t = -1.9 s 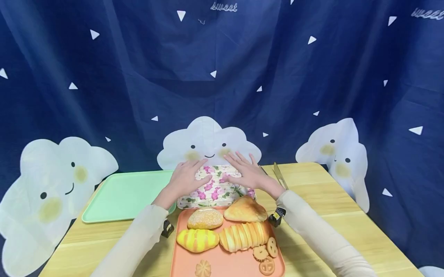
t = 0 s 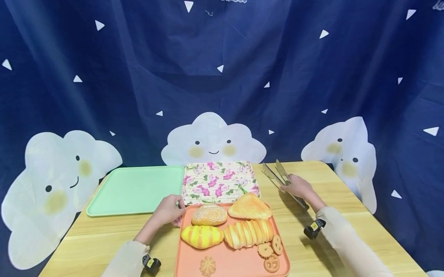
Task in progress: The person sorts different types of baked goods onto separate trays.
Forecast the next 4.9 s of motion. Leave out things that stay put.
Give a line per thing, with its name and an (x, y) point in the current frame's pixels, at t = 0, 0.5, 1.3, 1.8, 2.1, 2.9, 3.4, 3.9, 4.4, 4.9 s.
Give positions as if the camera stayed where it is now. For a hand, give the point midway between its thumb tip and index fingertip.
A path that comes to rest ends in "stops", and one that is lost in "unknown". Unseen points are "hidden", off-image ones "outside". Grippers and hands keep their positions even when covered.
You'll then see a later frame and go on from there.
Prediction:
metal tongs: (284, 183) (283, 168) (242, 177) (232, 192) (231, 198) (231, 204) (231, 202) (241, 182) (254, 163) (257, 162)
oval sugared bread roll: (210, 215) (210, 215) (210, 215) (210, 215) (210, 215) (209, 216) (210, 213) (218, 187) (232, 163) (238, 163)
right hand: (284, 187) (285, 173) (248, 184) (242, 195) (241, 201) (239, 208) (238, 202) (247, 183) (260, 165) (262, 163)

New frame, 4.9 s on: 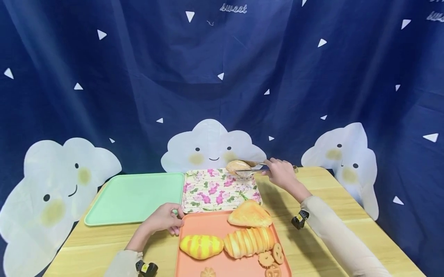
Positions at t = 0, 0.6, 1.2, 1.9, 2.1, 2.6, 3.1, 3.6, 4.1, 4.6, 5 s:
metal tongs: (258, 168) (259, 168) (257, 169) (257, 168) (259, 167) (265, 175) (270, 189) (269, 194) (268, 196) (263, 194) (258, 187)
triangular toast bread: (250, 215) (250, 215) (250, 215) (250, 215) (250, 215) (250, 215) (250, 215) (250, 215) (250, 216) (246, 215) (240, 204)
right hand: (263, 169) (264, 169) (262, 168) (263, 169) (265, 168) (273, 177) (278, 192) (279, 197) (278, 199) (275, 196) (270, 190)

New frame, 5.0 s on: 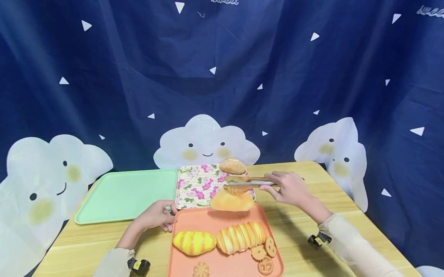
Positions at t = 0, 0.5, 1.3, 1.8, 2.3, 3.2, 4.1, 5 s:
metal tongs: (251, 182) (242, 168) (212, 165) (212, 163) (214, 162) (212, 164) (214, 193) (215, 224)
triangular toast bread: (232, 199) (221, 180) (199, 179) stops
right hand: (263, 185) (252, 174) (220, 167) (218, 164) (219, 164) (219, 168) (225, 195) (223, 223)

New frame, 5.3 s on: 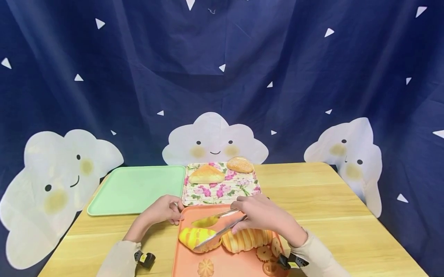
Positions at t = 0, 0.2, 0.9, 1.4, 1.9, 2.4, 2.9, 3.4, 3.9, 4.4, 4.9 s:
metal tongs: (222, 223) (222, 222) (222, 222) (228, 202) (258, 167) (263, 167) (266, 172) stops
yellow striped croissant: (200, 239) (200, 239) (199, 237) (198, 213) (230, 167) (240, 167) (242, 174) (243, 177) (243, 178) stops
right hand: (230, 224) (231, 224) (233, 224) (234, 201) (266, 166) (272, 167) (271, 173) stops

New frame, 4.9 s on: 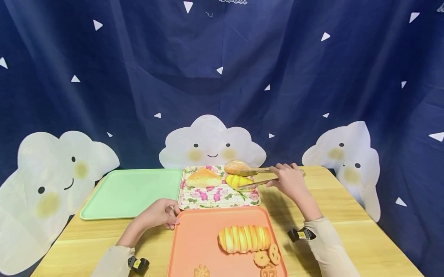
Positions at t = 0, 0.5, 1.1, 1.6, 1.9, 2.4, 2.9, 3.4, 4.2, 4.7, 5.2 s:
metal tongs: (262, 176) (257, 188) (256, 212) (252, 211) (241, 205) (242, 210) (238, 205) (237, 180) (232, 180) (225, 184) (223, 187)
long ridged bread loaf: (244, 239) (244, 239) (244, 239) (240, 233) (228, 224) (229, 224) (224, 213) (214, 181) (212, 179) (211, 187) (208, 193)
right hand: (268, 178) (263, 189) (264, 213) (260, 211) (250, 203) (252, 211) (247, 204) (244, 180) (237, 181) (230, 184) (226, 187)

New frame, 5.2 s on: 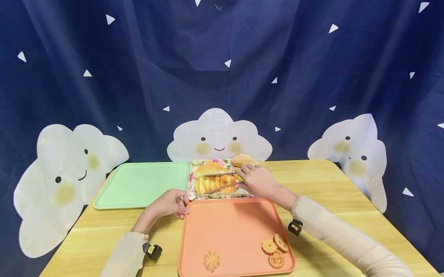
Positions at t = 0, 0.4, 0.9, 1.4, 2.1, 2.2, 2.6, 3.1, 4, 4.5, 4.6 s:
metal tongs: (231, 179) (231, 179) (232, 179) (239, 175) (282, 190) (284, 195) (286, 223) (276, 218) (264, 215) (259, 203) (258, 201)
round scalloped ring cookie: (269, 246) (269, 246) (269, 246) (269, 246) (269, 246) (269, 246) (269, 246) (259, 243) (245, 231) (238, 212) (236, 207)
pretzel-shaped cookie: (281, 242) (281, 242) (281, 242) (281, 242) (281, 242) (281, 242) (281, 242) (273, 239) (271, 246) stops
right hand: (234, 179) (233, 179) (235, 179) (245, 177) (289, 189) (292, 194) (297, 217) (285, 214) (271, 211) (264, 204) (263, 201)

